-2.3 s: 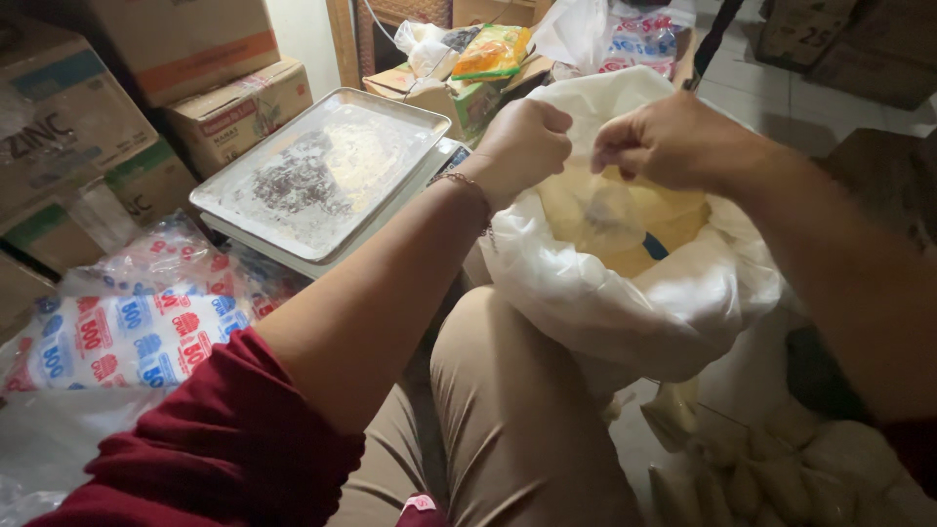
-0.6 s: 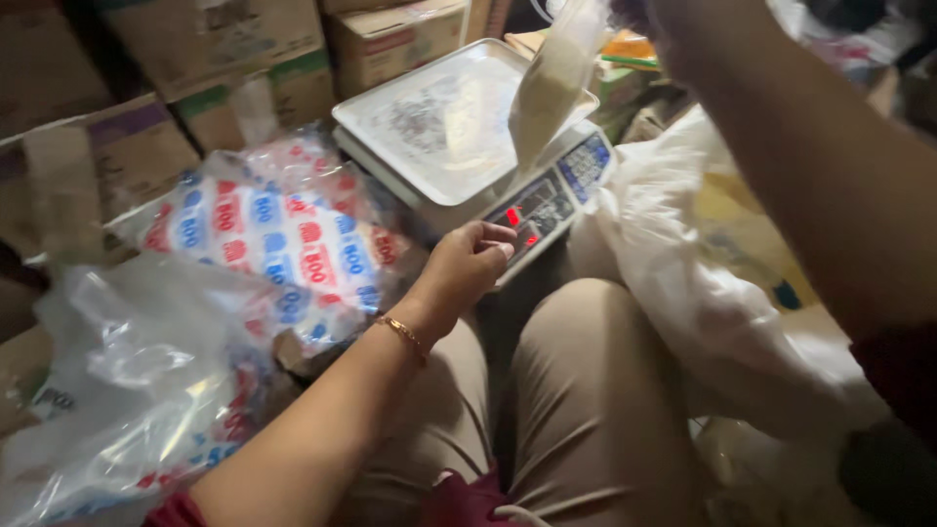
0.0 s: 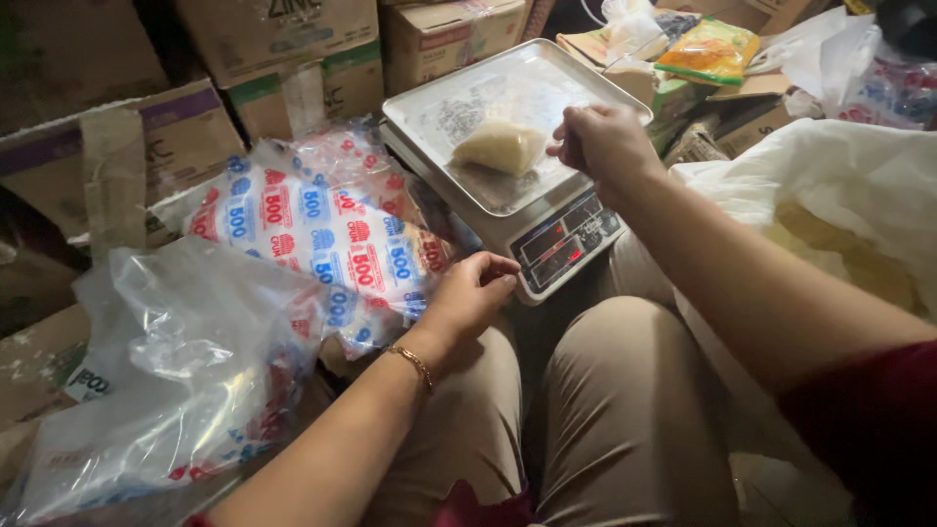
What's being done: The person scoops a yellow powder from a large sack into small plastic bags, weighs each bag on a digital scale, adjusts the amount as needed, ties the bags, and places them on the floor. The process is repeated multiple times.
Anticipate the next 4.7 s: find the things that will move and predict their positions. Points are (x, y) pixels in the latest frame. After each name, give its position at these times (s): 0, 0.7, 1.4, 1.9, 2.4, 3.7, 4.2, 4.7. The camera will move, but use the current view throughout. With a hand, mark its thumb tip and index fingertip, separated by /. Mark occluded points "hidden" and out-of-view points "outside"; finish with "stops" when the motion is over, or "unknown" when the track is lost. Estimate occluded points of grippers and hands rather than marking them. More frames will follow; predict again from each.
blue plastic spoon: (842, 335) (842, 335) (850, 285) (855, 249) (780, 241) (895, 270) (895, 267) (848, 222)
left hand: (513, 278)/(517, 269) (550, 297)/(553, 289) (575, 317)/(578, 308) (565, 317)/(567, 308) (577, 321)/(580, 312) (594, 200)/(617, 184) (585, 208)/(587, 209) (602, 200)/(596, 199)
right hand: (572, 114)/(564, 126) (869, 194)/(853, 196) (831, 323)/(844, 324) (904, 262)/(907, 259) (796, 235)/(794, 236) outside/(923, 316) outside/(914, 313) (911, 267)/(869, 271)

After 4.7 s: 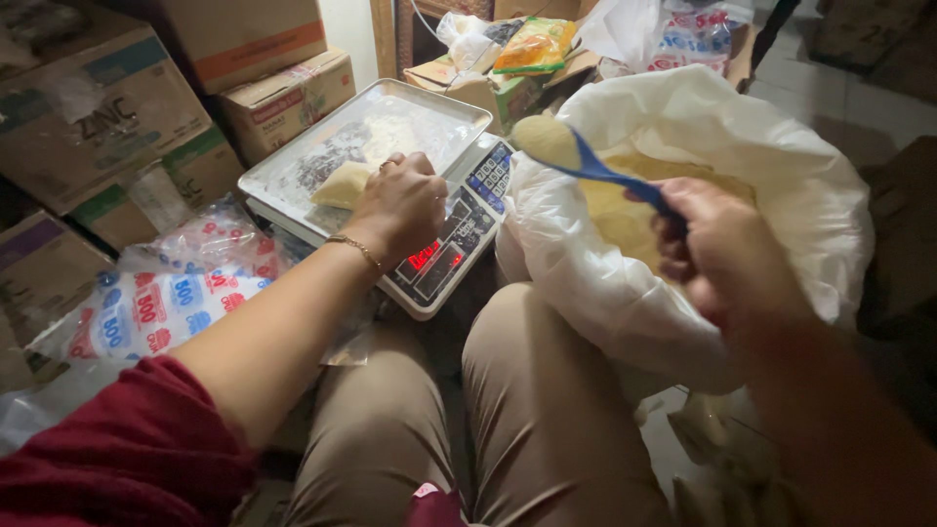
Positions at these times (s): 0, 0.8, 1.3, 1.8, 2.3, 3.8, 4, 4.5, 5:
small clear plastic bag of yellow powder: (348, 184) (350, 181) (397, 191) (328, 185) (320, 189) (384, 179) (389, 181) (353, 178) (352, 183)
blue plastic spoon: (597, 168) (489, 200) (467, 179) (453, 180) (461, 176) (379, 156) (375, 153) (402, 157) (524, 132)
left hand: (440, 207)/(439, 207) (425, 191)/(437, 175) (372, 179)/(384, 179) (406, 216)/(386, 204) (392, 179)/(386, 187) (368, 156)/(385, 137) (361, 163)/(371, 144) (332, 218)/(337, 192) (347, 289)/(344, 251)
right hand: (678, 186)/(652, 199) (559, 211)/(543, 220) (543, 201)/(527, 203) (519, 206)/(500, 207) (523, 203)/(504, 204) (411, 143)/(428, 157) (409, 143)/(422, 152) (451, 153)/(463, 159) (609, 126)/(593, 147)

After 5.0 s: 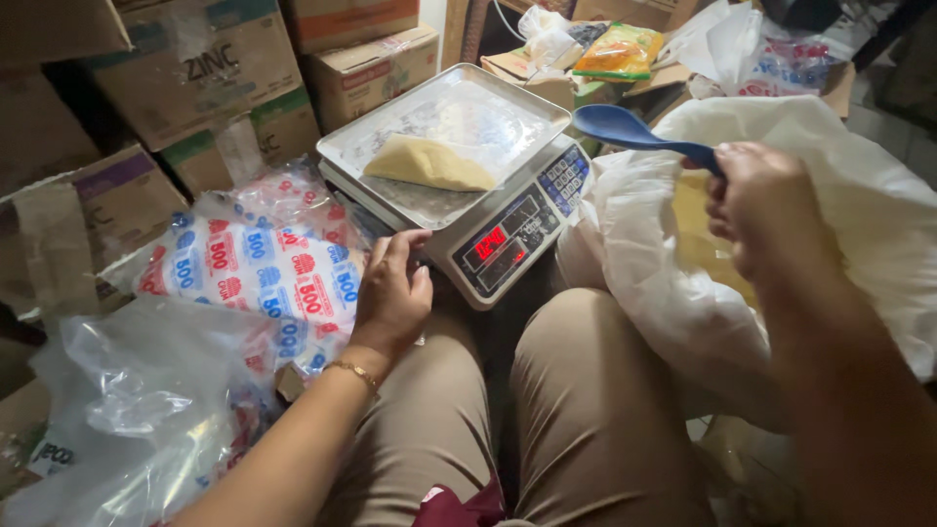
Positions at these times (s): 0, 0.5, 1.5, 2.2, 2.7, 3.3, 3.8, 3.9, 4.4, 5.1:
blue plastic spoon: (650, 141) (797, 194) (741, 229) (785, 178) (568, 178) (531, 185) (540, 171) (554, 173) (663, 145) (798, 196)
left hand: (420, 270)/(423, 232) (432, 291)/(435, 255) (451, 341)/(461, 302) (450, 342)/(461, 304) (452, 344)/(460, 303) (452, 345)/(462, 305) (451, 345)/(462, 307) (451, 345)/(462, 308) stops
right hand: (720, 147)/(698, 165) (869, 218)/(839, 225) (788, 250)/(776, 251) (867, 211)/(827, 214) (605, 200)/(599, 206) (564, 195)/(556, 204) (577, 182)/(575, 191) (592, 194)/(592, 203) (716, 178)/(693, 182) (856, 233)/(843, 248)

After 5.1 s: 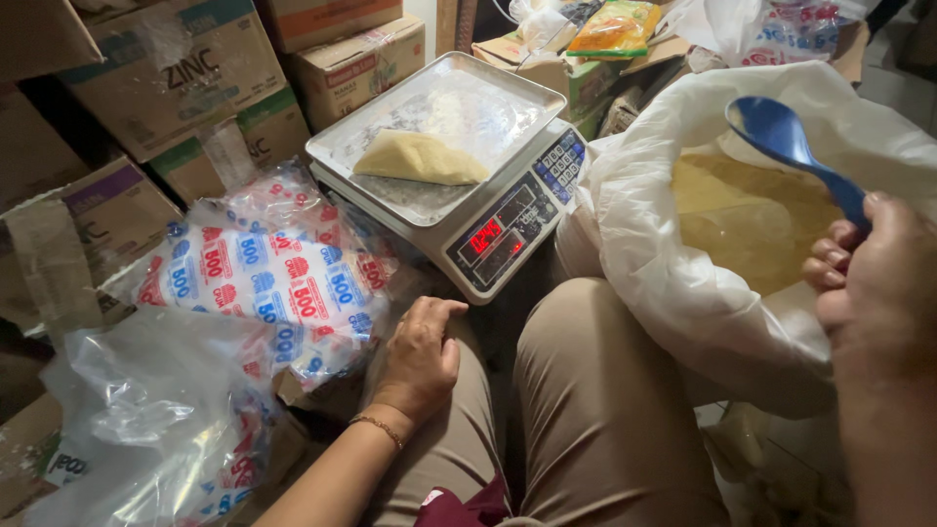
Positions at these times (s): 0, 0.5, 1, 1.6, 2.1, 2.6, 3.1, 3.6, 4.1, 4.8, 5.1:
small clear plastic bag of yellow powder: (422, 157) (422, 157) (403, 155) (432, 139) (493, 176) (599, 279) (645, 301) (667, 323) (647, 318) (645, 358) (666, 341)
blue plastic spoon: (805, 161) (704, 216) (689, 227) stops
left hand: (450, 340)/(460, 306) (457, 336)/(471, 305) (486, 190)/(494, 172) (432, 78)/(419, 71) (520, 60)/(512, 60) (652, 191)/(647, 191) (628, 210)/(619, 201) (670, 269)/(661, 213) (698, 258)/(684, 247) (733, 332)/(747, 319) (698, 323)/(717, 305)
right hand: (869, 197)/(856, 214) (749, 220)/(739, 230) (714, 203)/(700, 183) (640, 225)/(615, 217) (660, 117)/(643, 61) (680, 223)/(683, 164) (718, 260)/(763, 240) (766, 279)/(792, 278) (721, 313)/(709, 240) (679, 291)/(693, 301) (719, 257)/(720, 276)

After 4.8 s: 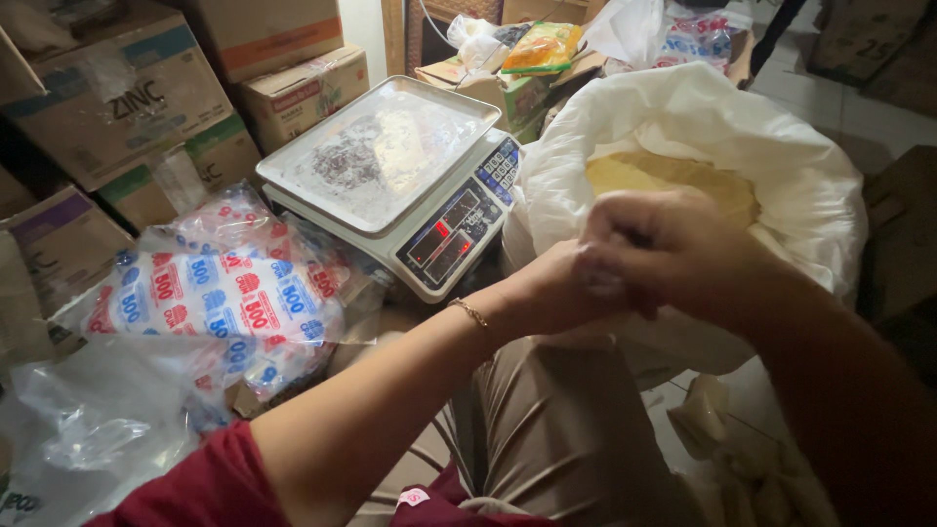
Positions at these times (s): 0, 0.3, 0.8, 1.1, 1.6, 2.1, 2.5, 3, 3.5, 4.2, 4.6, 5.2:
small clear plastic bag of yellow powder: (577, 331) (592, 313) (528, 314) (497, 301) (527, 288) (531, 290) (535, 291) (588, 327) (601, 327) (565, 265) (652, 96) (565, 311)
left hand: (643, 294)/(657, 284) (611, 289)/(624, 271) (550, 203)/(550, 220) (518, 232)/(521, 233) (514, 268)/(513, 273) (532, 235)/(527, 237) (567, 176)/(564, 157) (635, 272)/(639, 279) (621, 281)/(614, 288) (548, 260)/(538, 251) (504, 57)/(510, 64) (555, 225)/(559, 227)
right hand: (589, 260)/(603, 269) (620, 228)/(624, 245) (536, 278)/(511, 248) (488, 258)/(484, 241) (441, 266)/(438, 260) (462, 236)/(450, 240) (550, 192)/(527, 180) (633, 214)/(622, 251) (639, 279)/(623, 231) (594, 245)/(603, 288) (509, 155)/(502, 179) (580, 236)/(573, 229)

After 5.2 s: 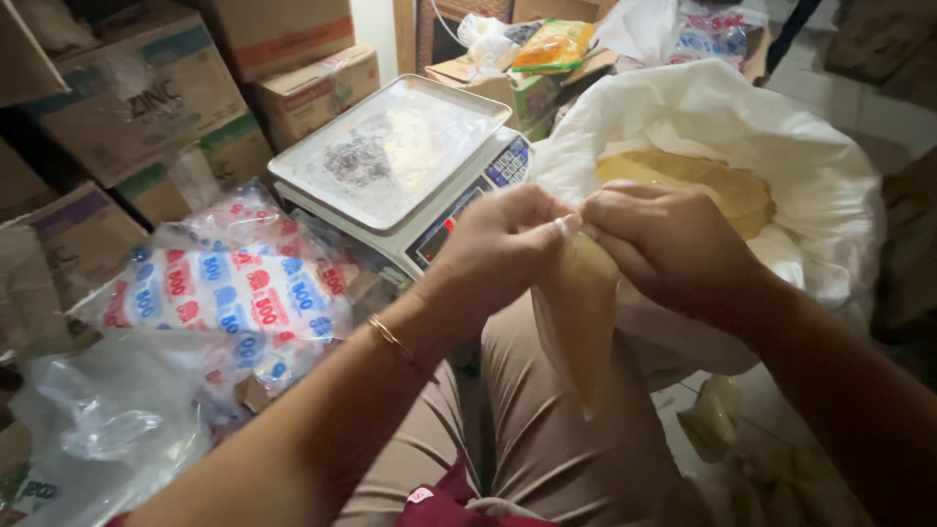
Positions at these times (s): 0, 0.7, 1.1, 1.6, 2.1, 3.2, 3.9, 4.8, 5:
small clear plastic bag of yellow powder: (578, 310) (587, 334) (588, 342) (608, 335) (603, 341) (613, 349) (619, 331) (639, 290) (642, 288)
left hand: (570, 223)/(573, 226) (590, 260)/(591, 260) (596, 267)/(601, 268) (618, 274)/(609, 254) (627, 291)/(628, 252) (627, 300)/(619, 296) (634, 297)/(630, 281) (641, 283)/(625, 275) (645, 289)/(623, 279)
right hand: (594, 234)/(588, 227) (612, 260)/(614, 254) (603, 282)/(617, 262) (629, 277)/(637, 262) (639, 294)/(636, 281) (640, 273)/(658, 273) (643, 272)/(624, 284) (654, 257)/(644, 278) (659, 256)/(649, 271)

